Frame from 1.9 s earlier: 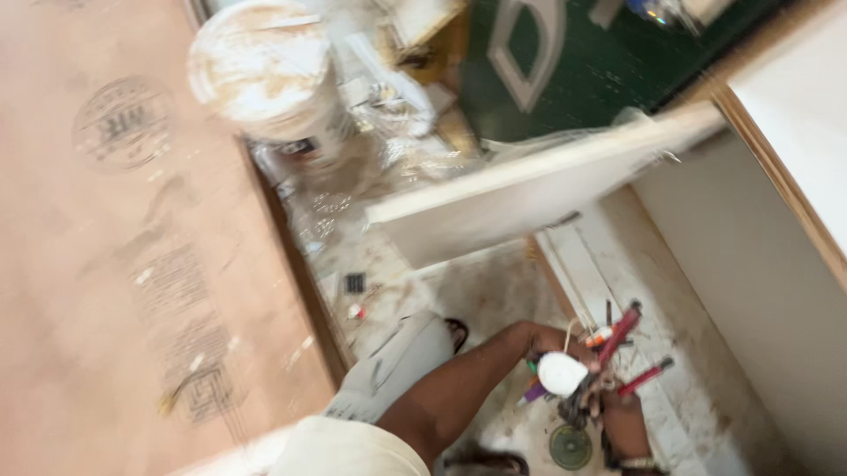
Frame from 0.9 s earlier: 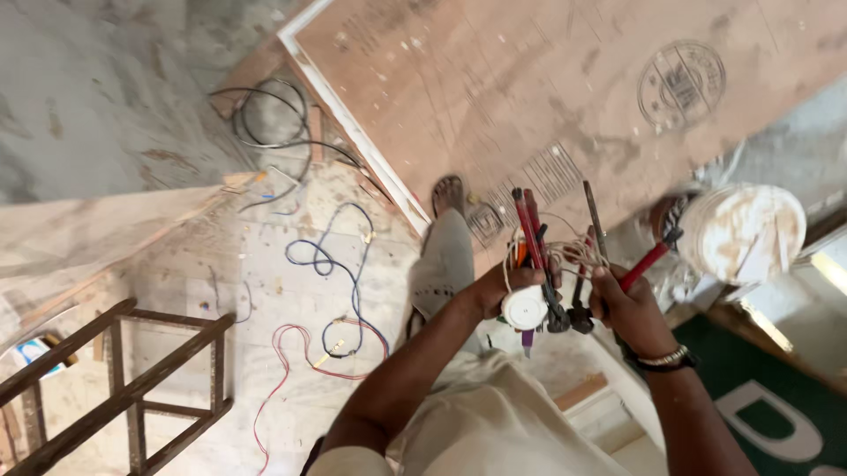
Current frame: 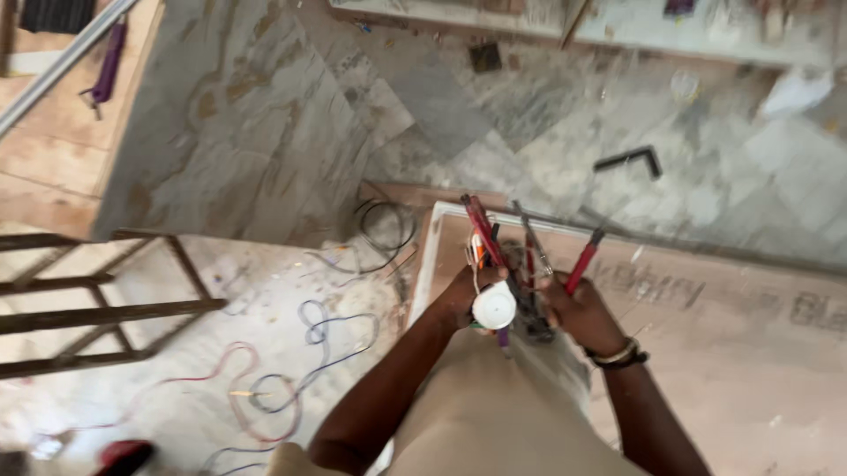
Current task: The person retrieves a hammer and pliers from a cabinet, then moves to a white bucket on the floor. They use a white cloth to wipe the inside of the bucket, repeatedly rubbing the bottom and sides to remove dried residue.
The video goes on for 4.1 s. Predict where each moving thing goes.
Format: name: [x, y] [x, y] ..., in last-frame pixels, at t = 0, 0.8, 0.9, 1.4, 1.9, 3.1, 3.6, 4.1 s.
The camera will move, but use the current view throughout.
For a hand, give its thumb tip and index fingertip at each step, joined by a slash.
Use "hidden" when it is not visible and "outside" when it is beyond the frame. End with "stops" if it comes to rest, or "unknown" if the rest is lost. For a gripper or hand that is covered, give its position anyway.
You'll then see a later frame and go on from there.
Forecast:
bunch of red-handled hand tools: [521, 275] outside outside outside outside [218, 146] [203, 141] [203, 141]
white and blue tape measure: [494, 307] [451, 11] outside outside outside hidden hidden hidden
left hand: [509, 272]/[517, 264] outside outside outside outside [234, 162]/[239, 170] [204, 135]/[203, 144] [203, 135]/[190, 140]
right hand: [545, 279]/[551, 306] outside outside outside outside [219, 82]/[221, 85] [204, 109]/[203, 113] [225, 24]/[232, 29]

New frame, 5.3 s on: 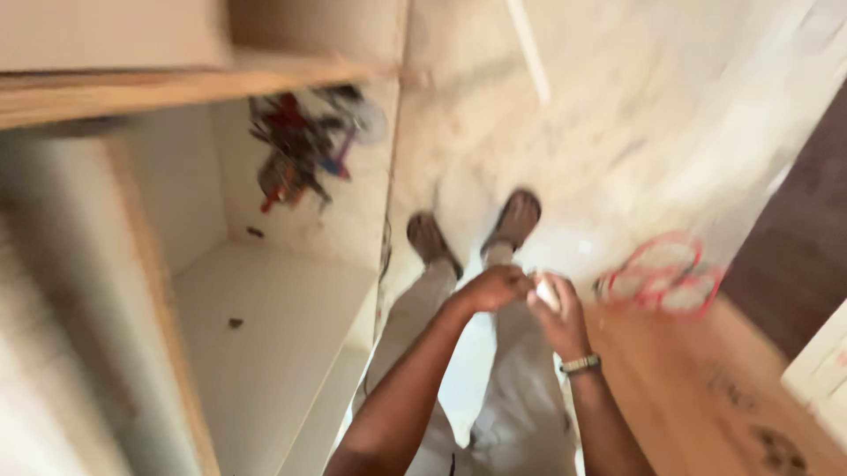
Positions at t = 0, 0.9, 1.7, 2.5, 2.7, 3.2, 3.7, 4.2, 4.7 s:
white and blue tape measure: [545, 292] outside outside outside outside outside outside outside outside
left hand: [532, 286]/[529, 292] outside outside outside outside outside outside outside outside
right hand: [531, 296]/[541, 276] [368, 471]/[390, 441] outside outside outside outside outside outside outside

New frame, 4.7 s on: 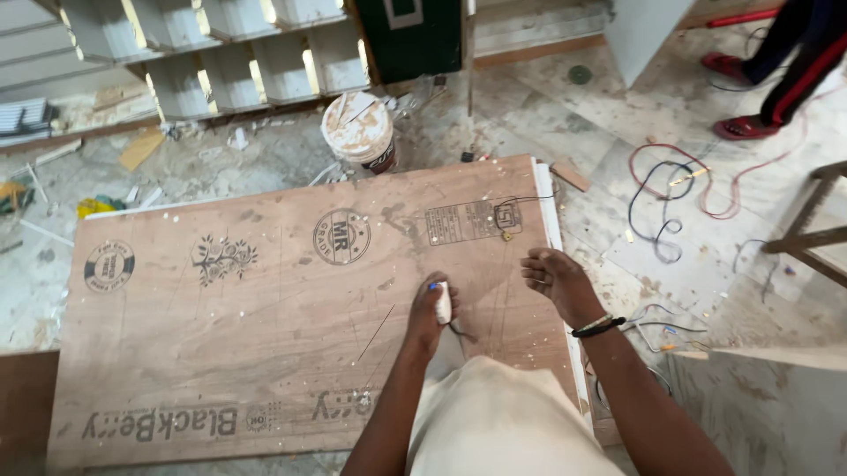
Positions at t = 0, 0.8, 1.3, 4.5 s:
white and blue tape measure: [441, 300] [428, 81] [466, 23] hidden
marble-patterned cabinet door: [470, 53] [470, 53] [485, 50] [506, 11]
left hand: [437, 287]/[444, 278] [431, 72]/[436, 79] [465, 14]/[470, 26] outside
right hand: [548, 254]/[532, 254] [471, 44]/[472, 33] [502, 28]/[495, 26] [574, 55]/[560, 66]

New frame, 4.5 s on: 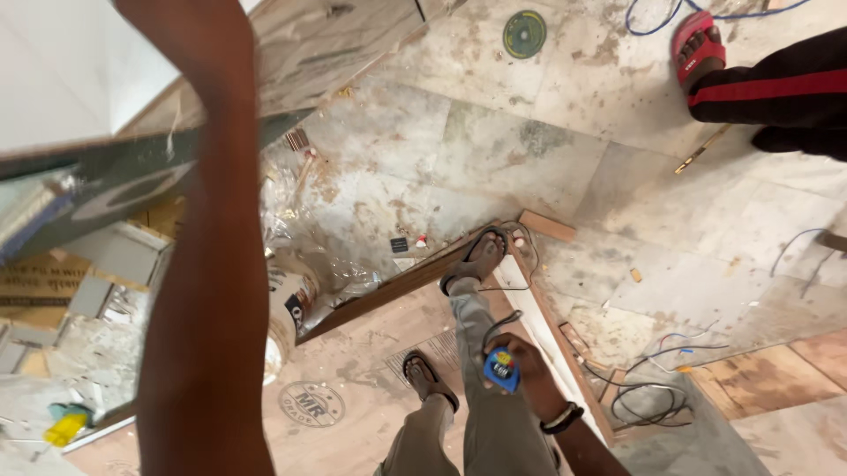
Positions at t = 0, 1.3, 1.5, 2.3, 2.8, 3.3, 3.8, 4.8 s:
blue tape measure with yellow label: [502, 369] outside outside outside outside outside outside outside
left hand: [232, 33]/[212, 30] outside outside outside outside outside outside outside
right hand: [514, 344]/[495, 349] outside outside outside outside outside outside outside

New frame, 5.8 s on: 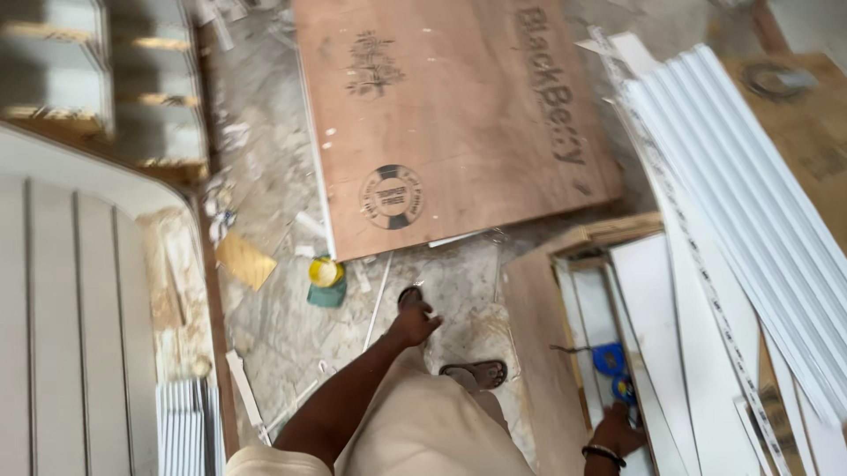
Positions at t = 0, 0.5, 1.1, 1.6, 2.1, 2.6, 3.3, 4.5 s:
left hand: [442, 320]/[430, 311] [344, 344]/[338, 336] [266, 320]/[266, 327] [275, 353]/[277, 364] [257, 299]/[252, 305] [242, 249]/[252, 248] [141, 224]/[164, 225] outside
right hand: [620, 393]/[641, 402] [586, 365]/[568, 362] [410, 267]/[413, 265] [402, 225]/[410, 223] [404, 229]/[414, 230] [363, 204]/[366, 209] [241, 155]/[240, 160] outside

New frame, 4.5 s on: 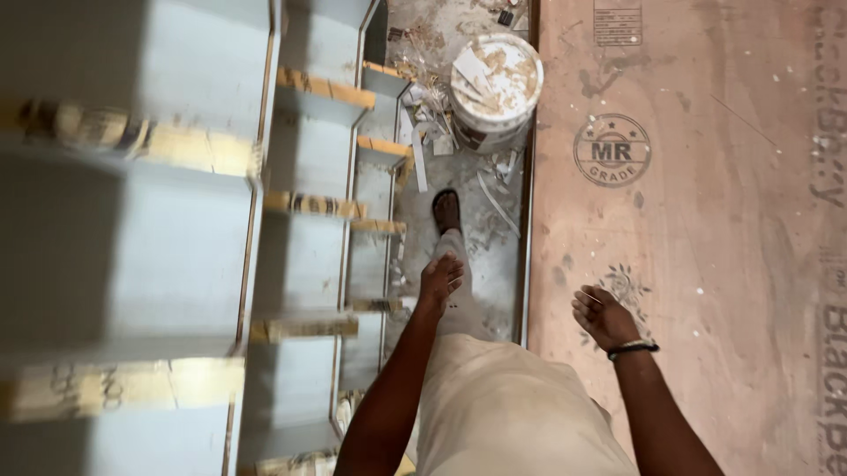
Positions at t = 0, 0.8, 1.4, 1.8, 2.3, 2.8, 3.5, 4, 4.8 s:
white lidded bucket: [494, 90] [494, 90] [494, 114] [495, 112] [494, 78] [516, 58] [687, 0] [706, 20] [715, 22]
left hand: [449, 254]/[454, 257] [445, 79]/[445, 93] [436, 109]/[437, 128] [447, 121]/[450, 134] [462, 79]/[465, 86] [498, 32]/[499, 41] outside outside outside
right hand: [595, 284]/[583, 288] [549, 105]/[538, 124] [544, 117]/[528, 134] [543, 126]/[530, 136] [481, 103]/[484, 105] [516, 57]/[521, 72] outside/[662, 12] [760, 8]/[781, 1] [774, 5]/[791, 10]

